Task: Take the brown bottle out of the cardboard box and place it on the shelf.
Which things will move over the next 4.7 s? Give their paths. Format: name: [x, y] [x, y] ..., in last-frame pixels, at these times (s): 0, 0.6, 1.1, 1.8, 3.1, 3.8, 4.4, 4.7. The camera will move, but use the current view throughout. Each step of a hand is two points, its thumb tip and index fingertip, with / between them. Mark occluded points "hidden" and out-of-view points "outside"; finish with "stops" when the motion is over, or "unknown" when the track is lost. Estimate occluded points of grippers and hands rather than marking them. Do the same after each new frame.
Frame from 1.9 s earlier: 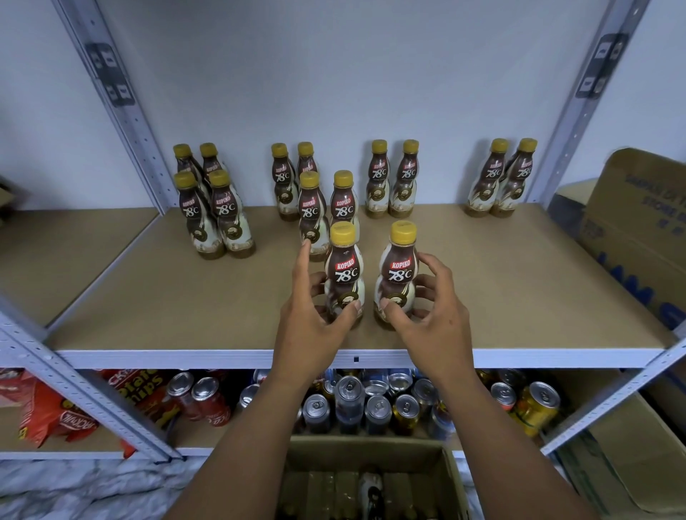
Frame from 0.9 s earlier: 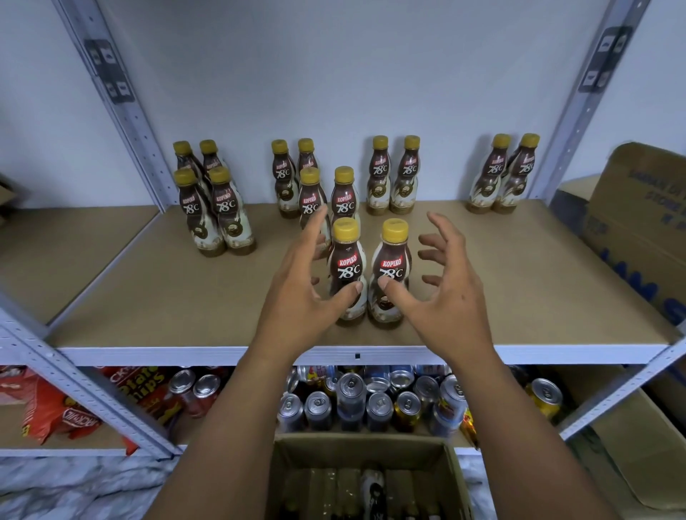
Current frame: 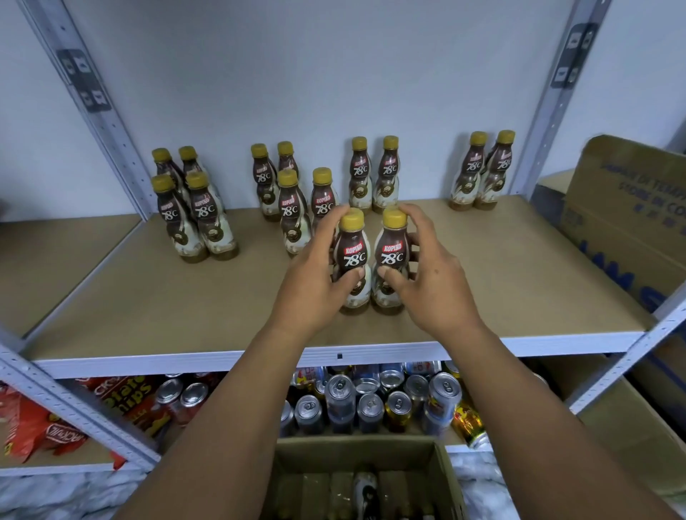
brown Kopiko bottle with yellow cap: [353, 262] [410, 217] [415, 208] [414, 207] [418, 206] [412, 213] stops
brown Kopiko bottle with yellow cap: [391, 261] [441, 216] [446, 207] stops
left hand: [359, 270]/[346, 206] [410, 225]/[405, 168] [414, 217]/[408, 162] [414, 218]/[408, 161] [422, 221]/[387, 163] [383, 388]/[370, 331] outside/[317, 509] outside/[332, 500]
right hand: [382, 271]/[400, 207] [429, 225]/[447, 171] [433, 216]/[452, 165] [435, 216]/[453, 163] [437, 221]/[481, 159] [405, 380]/[427, 329] outside/[407, 516] outside/[382, 511]

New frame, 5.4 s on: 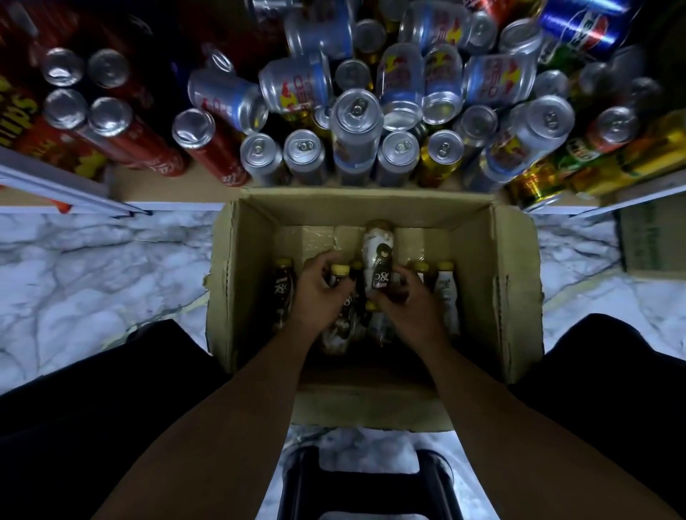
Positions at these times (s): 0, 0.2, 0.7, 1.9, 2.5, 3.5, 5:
brown Kopiko bottle with yellow cap: [339, 309] [327, 309] [327, 280] hidden hidden hidden hidden
brown Kopiko bottle with yellow cap: [377, 262] [378, 264] [404, 252] hidden hidden hidden hidden
left hand: [348, 281]/[345, 256] [327, 277]/[324, 260] [329, 253]/[320, 236] unknown
right hand: [367, 292]/[386, 266] [363, 299]/[389, 259] [411, 238]/[431, 218] unknown

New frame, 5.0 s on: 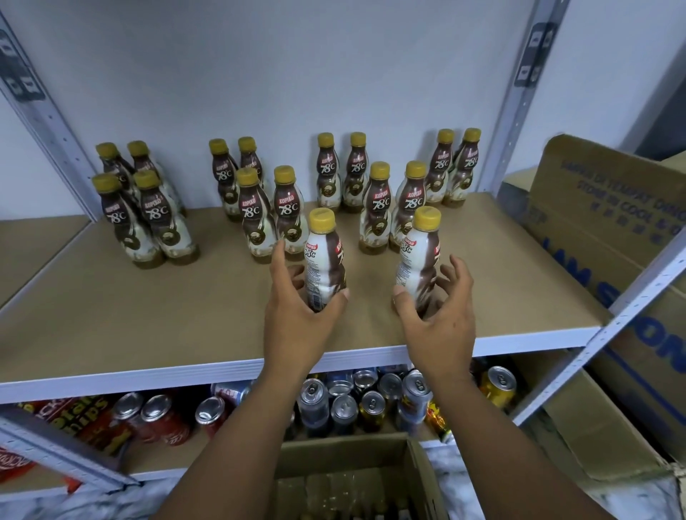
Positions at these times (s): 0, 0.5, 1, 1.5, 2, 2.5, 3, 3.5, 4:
brown Kopiko bottle with yellow cap: [324, 261] [325, 260] [325, 260] [326, 259] [328, 259] [329, 260] [330, 261] [337, 265] [336, 267]
brown Kopiko bottle with yellow cap: [417, 262] [415, 261] [415, 260] [412, 260] [409, 259] [407, 261] [399, 263] [380, 266] [379, 267]
left hand: [347, 292]/[281, 238] [338, 291]/[279, 224] [340, 287]/[279, 221] [341, 286]/[278, 219] [337, 287]/[288, 220] [348, 266]/[306, 192] [340, 266]/[326, 200] [345, 272]/[334, 204] [344, 276]/[334, 205]
right hand: [397, 286]/[454, 254] [389, 281]/[445, 241] [398, 283]/[442, 244] [397, 283]/[442, 243] [399, 287]/[435, 247] [401, 257]/[450, 198] [384, 270]/[412, 204] [370, 277]/[387, 207] [370, 278]/[387, 208]

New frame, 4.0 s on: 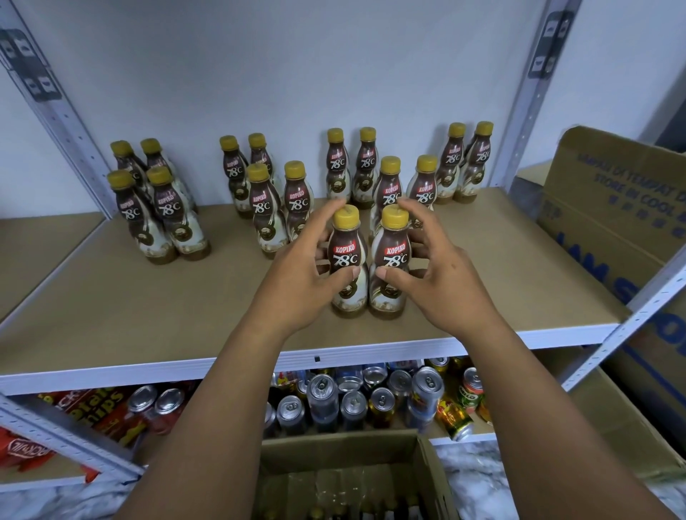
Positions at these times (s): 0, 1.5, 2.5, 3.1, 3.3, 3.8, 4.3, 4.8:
brown Kopiko bottle with yellow cap: [347, 262] [440, 251] [488, 203] stops
brown Kopiko bottle with yellow cap: [390, 262] [485, 253] [522, 202] stops
left hand: [355, 271]/[345, 199] [457, 253]/[453, 192] [502, 200]/[497, 147] [501, 199]/[496, 145] [502, 198]/[497, 146] [504, 197]/[500, 145] [505, 198]/[500, 143] [466, 263]/[449, 241]
right hand: [381, 272]/[398, 201] [483, 256]/[506, 192] [522, 200]/[539, 148] [520, 199]/[537, 147] [521, 198]/[537, 147] [523, 197]/[542, 145] [521, 201]/[545, 145] [525, 258]/[533, 242]

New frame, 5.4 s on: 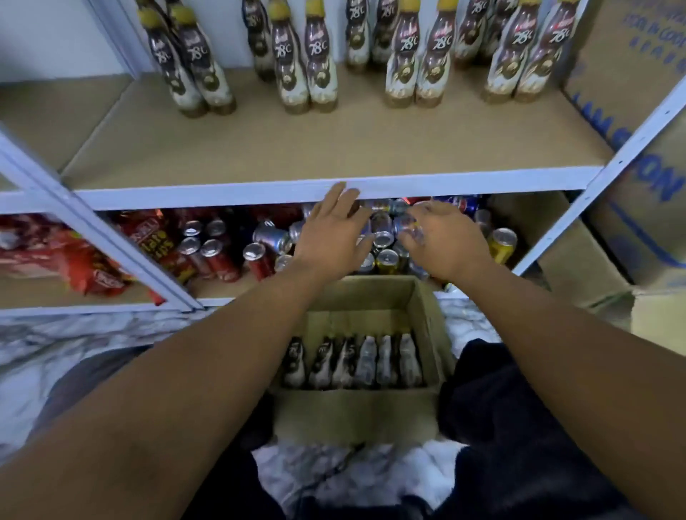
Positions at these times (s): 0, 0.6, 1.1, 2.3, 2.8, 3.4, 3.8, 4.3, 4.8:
brown Kopiko bottle with yellow cap: [294, 362] [294, 362] [303, 361] [300, 316] [268, 287] [134, 110] [201, 53] [254, 73] [251, 69]
brown Kopiko bottle with yellow cap: [386, 361] [386, 361] [379, 363] [381, 323] [380, 288] [378, 108] [350, 57] [347, 73] [356, 76]
left hand: [367, 238]/[364, 212] [314, 325]/[309, 315] [316, 334]/[310, 324] [321, 284]/[313, 294] [308, 217]/[298, 231] [249, 23]/[226, 24] [263, 11]/[251, 17] [287, 39]/[279, 47] [292, 56]/[268, 30]
right hand: [402, 232]/[409, 213] [376, 310]/[380, 304] [368, 331]/[374, 332] [366, 288]/[371, 293] [360, 223]/[365, 232] [349, 13]/outside outside [329, 31]/[340, 28] [336, 47]/[355, 21]

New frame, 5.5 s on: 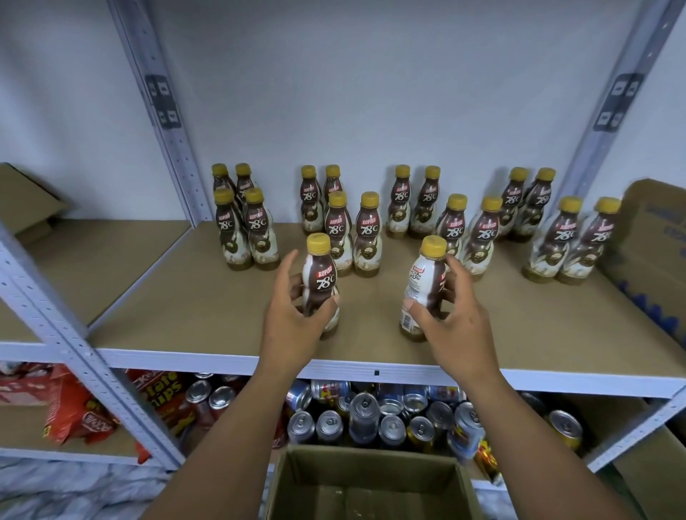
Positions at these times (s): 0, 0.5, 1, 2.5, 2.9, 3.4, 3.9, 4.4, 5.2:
brown Kopiko bottle with yellow cap: [320, 285] [324, 284] [326, 285] [327, 285] [339, 287] [339, 287] [325, 289] [253, 288] [177, 293]
brown Kopiko bottle with yellow cap: [423, 288] [423, 288] [423, 288] [408, 285] [376, 289] [377, 289] [362, 290] [289, 287] [215, 291]
left hand: [336, 300]/[297, 252] [337, 301]/[305, 250] [335, 300]/[298, 247] [330, 295]/[322, 229] [342, 297]/[335, 231] [344, 297]/[339, 230] [328, 297]/[326, 234] [258, 293]/[248, 231] [185, 298]/[171, 237]
right hand: [407, 304]/[440, 255] [411, 302]/[438, 255] [418, 307]/[446, 258] [398, 295]/[423, 230] [369, 300]/[387, 236] [372, 299]/[386, 231] [361, 298]/[374, 235] [288, 294]/[295, 231] [214, 297]/[216, 236]

